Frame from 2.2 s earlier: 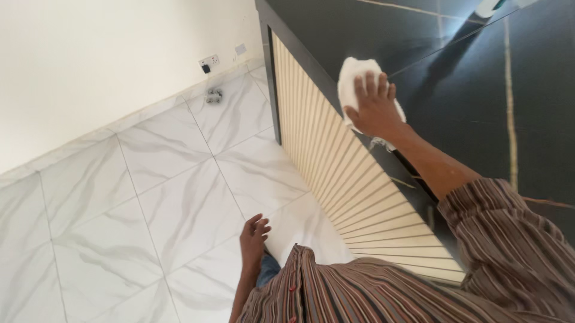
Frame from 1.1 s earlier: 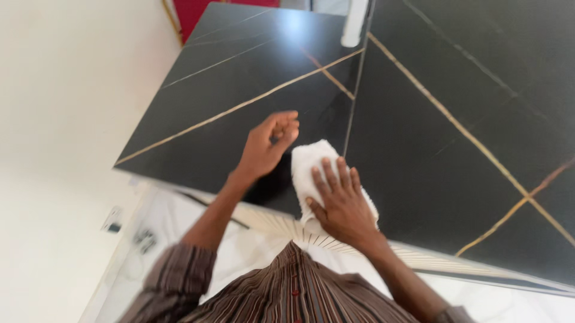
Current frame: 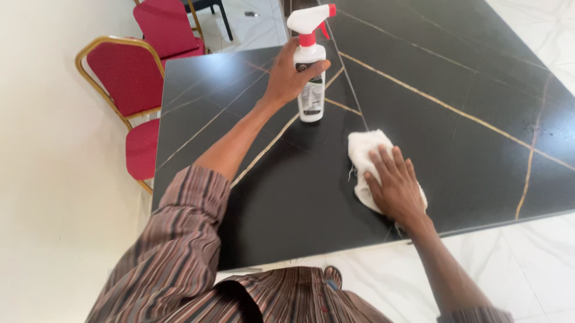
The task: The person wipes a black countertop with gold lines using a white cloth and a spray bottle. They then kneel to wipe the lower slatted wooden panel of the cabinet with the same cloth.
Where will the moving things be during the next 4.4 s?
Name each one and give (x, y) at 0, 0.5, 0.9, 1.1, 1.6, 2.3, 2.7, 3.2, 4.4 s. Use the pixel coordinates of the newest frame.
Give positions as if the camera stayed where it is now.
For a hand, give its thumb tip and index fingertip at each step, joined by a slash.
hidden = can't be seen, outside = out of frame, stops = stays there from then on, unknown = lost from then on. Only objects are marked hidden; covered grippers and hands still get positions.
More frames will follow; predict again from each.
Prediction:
white cloth: (381, 172) (381, 159) (379, 160) (378, 160) (374, 156) (374, 141) (376, 140) (389, 139) (396, 132)
white spray bottle with red nozzle: (310, 72) (247, 148) (219, 172) (215, 213) (229, 272) (269, 310) (299, 304) (326, 294) (361, 230)
left hand: (326, 65)/(309, 45) (273, 137)/(268, 120) (246, 158)/(234, 132) (242, 192)/(232, 172) (248, 243)/(235, 234) (267, 278)/(251, 275) (312, 279)/(297, 274) (351, 291)/(336, 280) (399, 230)/(380, 204)
right hand: (367, 175)/(372, 152) (366, 159)/(377, 139) (364, 161)/(373, 142) (364, 161)/(373, 142) (360, 155)/(370, 135) (359, 147)/(367, 126) (362, 145)/(369, 126) (380, 139)/(388, 124) (385, 136)/(395, 120)

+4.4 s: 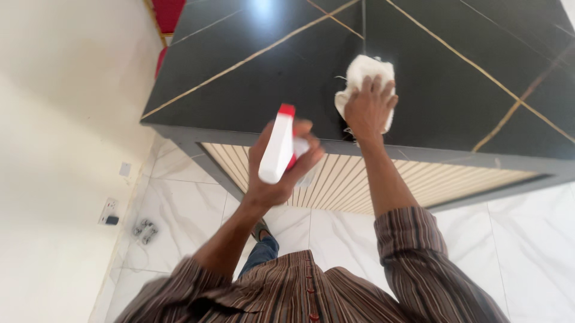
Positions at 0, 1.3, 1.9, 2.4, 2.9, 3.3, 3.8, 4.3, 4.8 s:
white cloth: (367, 91) (346, 80) (339, 38) (306, 1) outside (172, 22) (339, 39) (294, 51) (200, 71)
white spray bottle with red nozzle: (289, 154) (327, 82) stops
left hand: (319, 155)/(308, 128) (369, 128)/(370, 85) (181, 36)/(157, 25) (168, 28)/(138, 19) (162, 20)/(131, 14) (151, 21)/(116, 9) (165, 27)/(139, 13) (164, 26)/(156, 28) (149, 62)/(182, 58)
right hand: (356, 92)/(369, 78) (323, 88)/(343, 64) (318, 32)/(342, 17) outside outside (161, 33)/(155, 16) (323, 34)/(338, 20) (276, 51)/(293, 36) (178, 79)/(182, 60)

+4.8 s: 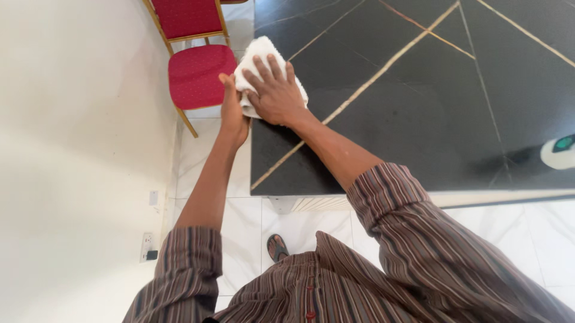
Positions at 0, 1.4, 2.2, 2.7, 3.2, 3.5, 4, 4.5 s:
white cloth: (268, 79) (284, 105) (307, 126) (301, 142) (355, 121) (350, 96) (334, 120) (476, 104)
left hand: (221, 79)/(244, 67) (229, 110)/(253, 100) (250, 147)/(264, 140) (247, 149)/(263, 140) (292, 122)/(294, 111) (307, 120)/(290, 99) (288, 118)/(279, 97) (297, 61)/(277, 47)
right hand: (248, 92)/(246, 69) (264, 119)/(263, 101) (278, 146)/(283, 115) (307, 151)/(297, 134) (337, 123)/(338, 96) (320, 94)/(324, 71) (312, 125)/(312, 102) (450, 87)/(466, 68)

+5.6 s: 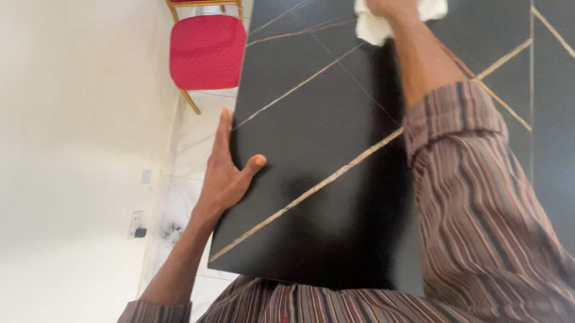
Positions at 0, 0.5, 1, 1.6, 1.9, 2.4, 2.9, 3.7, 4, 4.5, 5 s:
white cloth: hidden (291, 17) (298, 153) (463, 213) (512, 145) (360, 128) (480, 74) (512, 11) outside (280, 62) (458, 225)
left hand: (268, 158)/(221, 110) (263, 144)/(225, 105) (221, 149)/(216, 122) (344, 204)/(329, 166) (341, 202)/(322, 159) (313, 161)/(292, 129) (289, 90)/(240, 58) (256, 71)/(213, 50) (258, 73)/(210, 46) (248, 59)/(211, 42) (363, 196)/(353, 167)

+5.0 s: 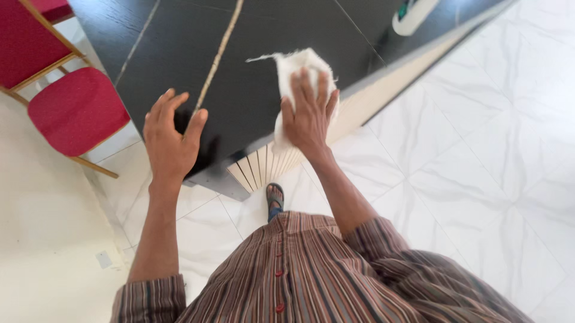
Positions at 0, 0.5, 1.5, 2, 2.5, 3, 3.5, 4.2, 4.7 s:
white cloth: (305, 97) (357, 58) (298, 77) (291, 80) (376, 42) (432, 7) (417, 14) (291, 83) (156, 143)
left hand: (203, 113)/(184, 97) (207, 114)/(182, 98) (155, 148)/(145, 124) (277, 102)/(266, 79) (360, 88)/(356, 65) (341, 90)/(337, 65) (361, 69)/(354, 41) (199, 135)/(173, 127) (137, 178)/(134, 155)
right hand: (287, 101)/(297, 74) (359, 52)/(381, 47) (289, 63)/(314, 59) (288, 71)/(312, 75) (391, 27)/(399, 35) outside outside/(435, 6) (288, 67)/(315, 76) (163, 121)/(153, 131)

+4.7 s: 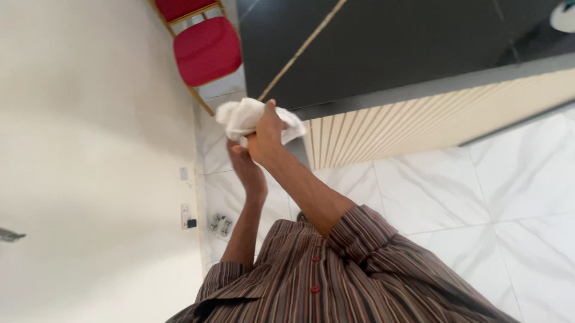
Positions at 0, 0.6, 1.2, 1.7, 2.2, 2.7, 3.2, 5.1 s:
white cloth: (257, 121) (426, 92) outside (558, 57) (538, 68) (499, 129) (475, 167) outside
left hand: (238, 149)/(239, 127) (397, 116)/(383, 87) (521, 55)/(528, 41) (481, 68)/(484, 57) (439, 90)/(438, 82) (444, 124)/(452, 108) (448, 121)/(456, 101) (418, 2)/outside
right hand: (271, 104)/(258, 110) (449, 72)/(452, 87) outside outside outside (559, 83)/outside (479, 162)/(484, 163) (377, 21)/(380, 5)

